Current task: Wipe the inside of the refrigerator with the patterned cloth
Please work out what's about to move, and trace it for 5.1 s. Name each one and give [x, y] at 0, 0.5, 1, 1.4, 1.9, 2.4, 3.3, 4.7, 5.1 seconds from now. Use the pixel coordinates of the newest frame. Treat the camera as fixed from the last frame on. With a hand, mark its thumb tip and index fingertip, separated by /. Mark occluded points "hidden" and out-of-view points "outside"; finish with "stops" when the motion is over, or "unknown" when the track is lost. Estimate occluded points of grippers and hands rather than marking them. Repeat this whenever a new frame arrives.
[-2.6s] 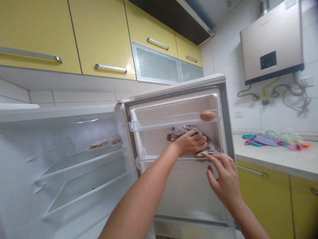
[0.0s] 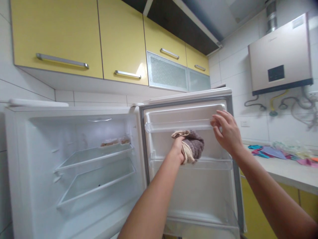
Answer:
purple-brown patterned cloth: [190, 145] [164, 138] [135, 131] [178, 127] [176, 119] [175, 120] [161, 129] [180, 113] [174, 115]
right hand: [215, 125]/[211, 117] [221, 126]/[213, 118] [220, 128]/[214, 118] [220, 130]/[215, 117] [220, 131]/[216, 116] [206, 122]/[203, 112] [151, 127]/[155, 122] [179, 121]/[178, 124] unknown

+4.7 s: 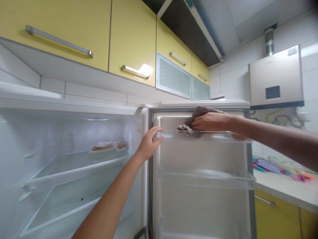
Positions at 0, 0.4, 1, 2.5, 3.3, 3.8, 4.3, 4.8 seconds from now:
purple-brown patterned cloth: [199, 120] [190, 121] [179, 123] outside [120, 210] outside outside [124, 227]
left hand: [163, 137]/[164, 131] [164, 137]/[166, 132] [165, 139]/[168, 131] outside outside outside outside outside

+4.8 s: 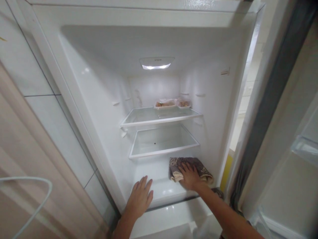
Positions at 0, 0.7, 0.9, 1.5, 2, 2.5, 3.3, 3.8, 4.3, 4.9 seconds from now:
purple-brown patterned cloth: [190, 171] [152, 157] [159, 158] [184, 162] [184, 182] [185, 160] [154, 168] [185, 165] [168, 163] [149, 160]
left hand: [150, 192]/[152, 181] [146, 182]/[144, 174] [145, 183]/[145, 175] [145, 181]/[145, 174] [145, 180]/[144, 173] [144, 180]/[143, 174] [143, 182]/[141, 170] [142, 181]/[143, 175] [142, 184]/[144, 177] [142, 183]/[146, 183]
right hand: [180, 181]/[178, 168] [144, 167]/[143, 159] unknown

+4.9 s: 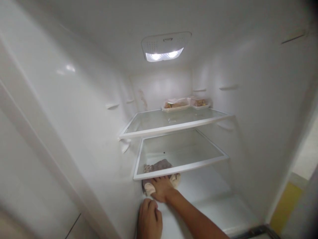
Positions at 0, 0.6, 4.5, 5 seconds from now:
purple-brown patterned cloth: [160, 175] [212, 186] [196, 147] [183, 148]
left hand: [153, 210]/[158, 209] [152, 209]/[158, 209] [157, 218]/[161, 210] unknown
right hand: [149, 197]/[147, 181] [202, 199]/[197, 181] [187, 143]/[189, 137] unknown

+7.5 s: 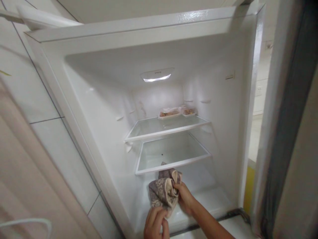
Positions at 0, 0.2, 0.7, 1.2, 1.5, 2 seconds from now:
purple-brown patterned cloth: [164, 190] [170, 196] [170, 195] [164, 199] [162, 198] [161, 206]
left hand: [160, 217]/[167, 212] [160, 190]/[158, 180] [169, 213]/[168, 199] [179, 207]/[167, 181] [164, 205]/[168, 189] [154, 197]/[152, 188]
right hand: [171, 184]/[168, 182] [177, 187]/[173, 185] [180, 181]/[178, 180] [180, 184]/[172, 186] [179, 183]/[174, 185] [170, 211]/[159, 199]

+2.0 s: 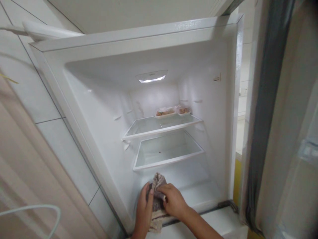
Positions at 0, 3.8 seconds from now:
purple-brown patterned cloth: [157, 199] [137, 189]
left hand: [150, 191]/[149, 183] [143, 193]/[149, 179]
right hand: [165, 204]/[155, 192] [186, 191]/[182, 184]

